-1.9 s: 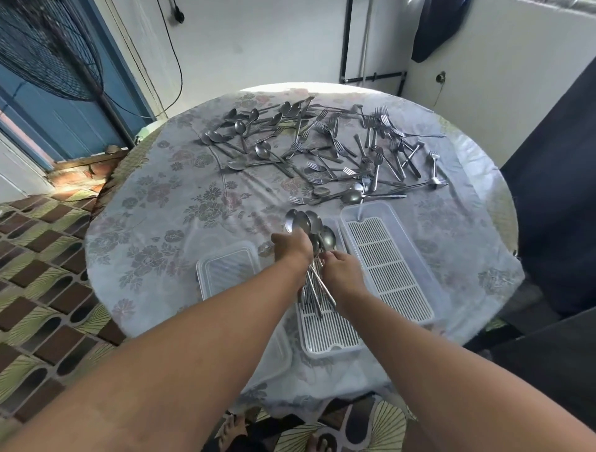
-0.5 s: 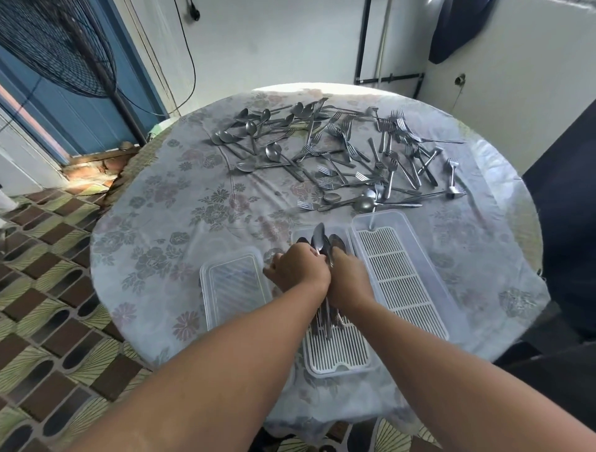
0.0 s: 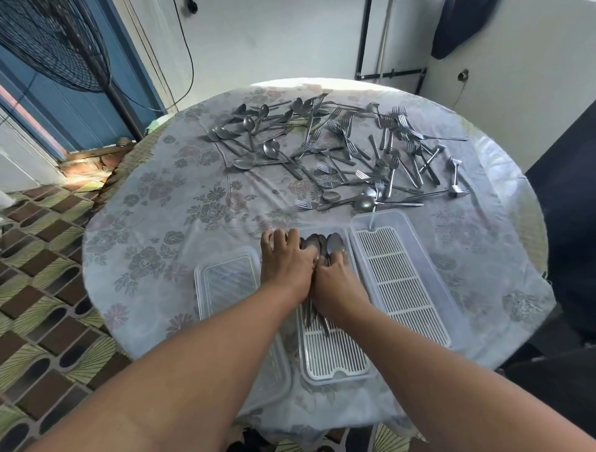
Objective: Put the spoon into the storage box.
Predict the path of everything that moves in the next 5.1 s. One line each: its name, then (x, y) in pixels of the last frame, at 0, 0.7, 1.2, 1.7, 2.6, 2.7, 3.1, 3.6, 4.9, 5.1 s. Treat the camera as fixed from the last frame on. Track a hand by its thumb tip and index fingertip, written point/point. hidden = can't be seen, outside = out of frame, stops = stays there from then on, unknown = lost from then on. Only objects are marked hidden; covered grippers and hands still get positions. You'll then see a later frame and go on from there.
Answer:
left hand: (315, 257)/(312, 249) (307, 257)/(304, 251) (316, 250)/(314, 240) (278, 202)/(278, 208) (303, 278)/(307, 254) (304, 275)/(303, 255) (311, 266)/(308, 250) (310, 244)/(303, 241) (313, 191)/(320, 195) (309, 190)/(321, 193)
right hand: (321, 282)/(319, 271) (315, 274)/(317, 256) (324, 255)/(322, 231) (318, 211)/(319, 212) (322, 284)/(323, 288) (317, 282)/(320, 284) (322, 261)/(322, 254) (321, 255)/(318, 241) (333, 182)/(335, 184) (357, 188)/(358, 189)

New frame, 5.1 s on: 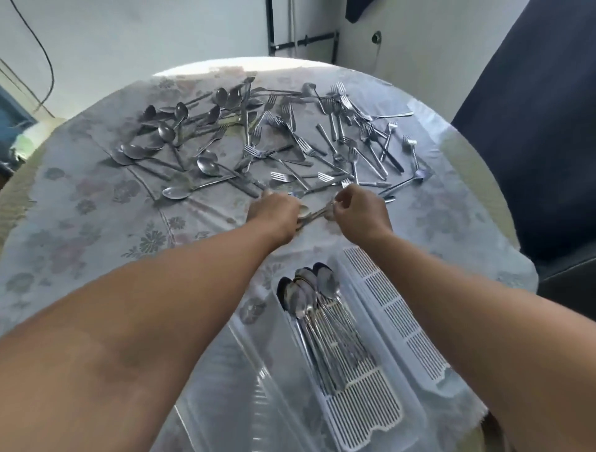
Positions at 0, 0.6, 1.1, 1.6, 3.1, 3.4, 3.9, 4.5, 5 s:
metal spoons: hidden (352, 208) (348, 161) (337, 165) (231, 179) (214, 185) (204, 208) (177, 204) (187, 186)
metal spoons: hidden (325, 207) (325, 207) (319, 210) (180, 202) (170, 204) (164, 190) (124, 183) (153, 182)
left hand: (280, 214)/(292, 212) (296, 210)/(296, 200) (301, 188)/(299, 186) (313, 215)/(312, 216) (184, 204)/(195, 199) (181, 195)/(185, 207) (163, 190)/(168, 191) (131, 179)/(134, 187) (174, 182)/(157, 191)
right hand: (337, 203)/(336, 202) (367, 206)/(360, 198) (351, 165)/(347, 174) (338, 170)/(333, 180) (233, 189)/(236, 195) (214, 194)/(220, 196) (208, 216)/(211, 232) (172, 210)/(181, 222) (183, 183)/(179, 193)

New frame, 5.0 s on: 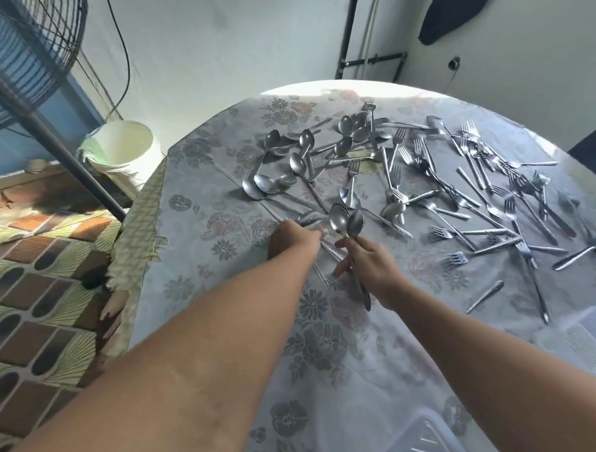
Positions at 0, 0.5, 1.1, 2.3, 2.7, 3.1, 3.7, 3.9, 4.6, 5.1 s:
metal spoons: (352, 240) (375, 220) (374, 222) (556, 364) (587, 446) (570, 434) (593, 441) hidden hidden hidden
metal spoons: (300, 226) (303, 225) (298, 216) (553, 419) outside outside outside outside outside outside
left hand: (325, 229)/(298, 234) (306, 237)/(295, 233) (297, 219)/(294, 218) (501, 382)/(520, 372) (550, 431)/(530, 412) (561, 443)/(560, 447) (577, 438)/(570, 450) outside/(590, 439) (580, 435)/(588, 445) (584, 443)/(578, 438)
right hand: (349, 236)/(336, 245) (362, 227)/(371, 234) (379, 230)/(382, 231) (555, 378)/(543, 394) outside (572, 449)/(555, 444) outside/(570, 420) outside outside/(585, 414) outside/(585, 419)

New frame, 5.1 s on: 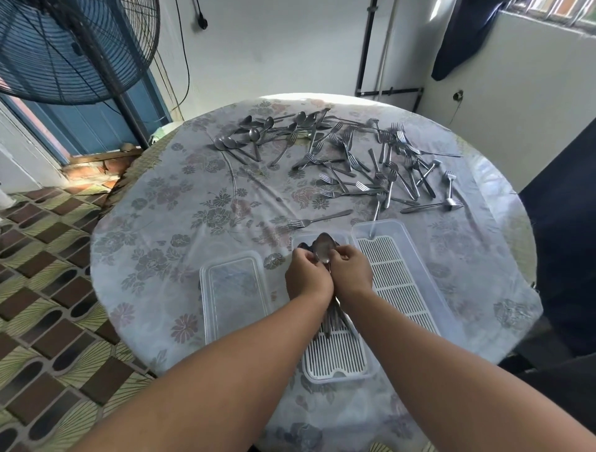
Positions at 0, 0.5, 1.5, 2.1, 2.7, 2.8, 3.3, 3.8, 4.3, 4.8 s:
metal spoons: (327, 270) (328, 287) (319, 291) (317, 288) (315, 289) (315, 291) (330, 274) stops
left hand: (315, 260)/(315, 259) (329, 284)/(323, 261) (318, 281)/(310, 250) (300, 274)/(321, 249) (314, 286)/(302, 271) (314, 282)/(304, 278) (302, 233)/(302, 237) (245, 203)/(246, 208) (202, 173)/(201, 179) (214, 155)/(214, 163)
right hand: (331, 251)/(326, 254) (342, 257)/(340, 231) (325, 278)/(326, 238) (334, 280)/(330, 241) (319, 267)/(327, 247) (317, 269)/(325, 252) (317, 234)/(317, 226) (264, 201)/(266, 200) (219, 169)/(221, 173) (228, 151)/(229, 155)

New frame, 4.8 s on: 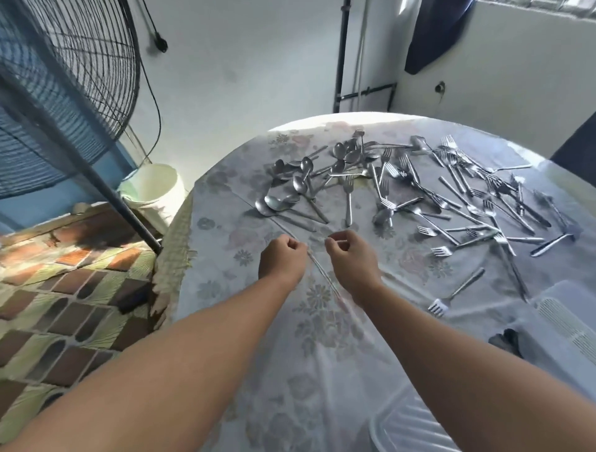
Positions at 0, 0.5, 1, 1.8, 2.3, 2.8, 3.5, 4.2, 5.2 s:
metal spoons: (279, 216) (273, 216) (268, 210) (261, 191) (270, 185) (273, 179) (282, 175) (257, 189) (316, 289)
metal spoons: (292, 211) (292, 211) (293, 216) (311, 202) (298, 197) (311, 185) (306, 191) (319, 211) (402, 318)
left hand: (301, 241)/(300, 251) (294, 226)/(291, 215) (261, 215)/(262, 204) (268, 192)/(260, 192) (268, 186)/(261, 189) (268, 182)/(277, 187) (287, 179)/(280, 180) (253, 189)/(258, 192) (342, 276)/(328, 295)
right hand: (329, 236)/(328, 240) (301, 211)/(300, 208) (295, 221)/(298, 221) (309, 200)/(313, 201) (292, 199)/(295, 204) (305, 183)/(304, 190) (295, 193)/(300, 202) (309, 211)/(308, 216) (386, 318)/(391, 328)

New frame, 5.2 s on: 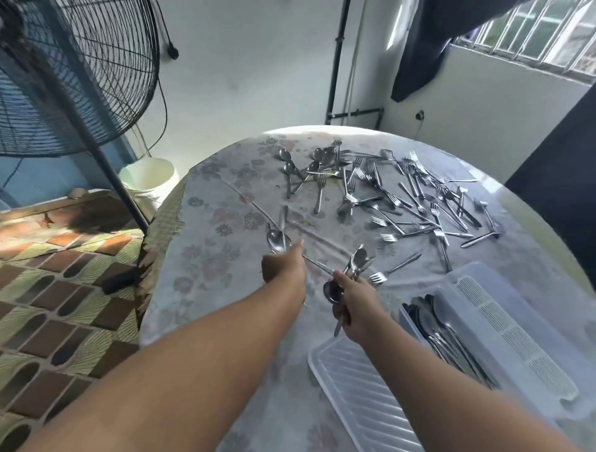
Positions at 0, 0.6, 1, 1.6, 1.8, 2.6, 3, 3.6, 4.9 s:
metal spoons: (281, 253) (396, 299) (433, 324) (434, 328) (432, 337) (426, 319) (428, 332) (424, 324) (424, 310)
metal spoons: (347, 278) (450, 297) (481, 306) (485, 308) (491, 306) (498, 305) (501, 303) (469, 305) (455, 336)
left hand: (301, 238)/(290, 256) (410, 292)/(411, 304) (450, 330)/(436, 336) (437, 332)/(427, 331) (452, 337)/(444, 349) (433, 322)/(421, 322) (449, 333)/(437, 342) (423, 325)/(411, 323) (416, 291)/(405, 299)
right hand: (334, 275)/(336, 283) (436, 306)/(437, 315) (470, 312)/(468, 321) (473, 313)/(469, 323) (477, 311)/(474, 320) (484, 306)/(481, 312) (490, 305)/(485, 310) (454, 305)/(451, 310) (459, 338)/(456, 345)

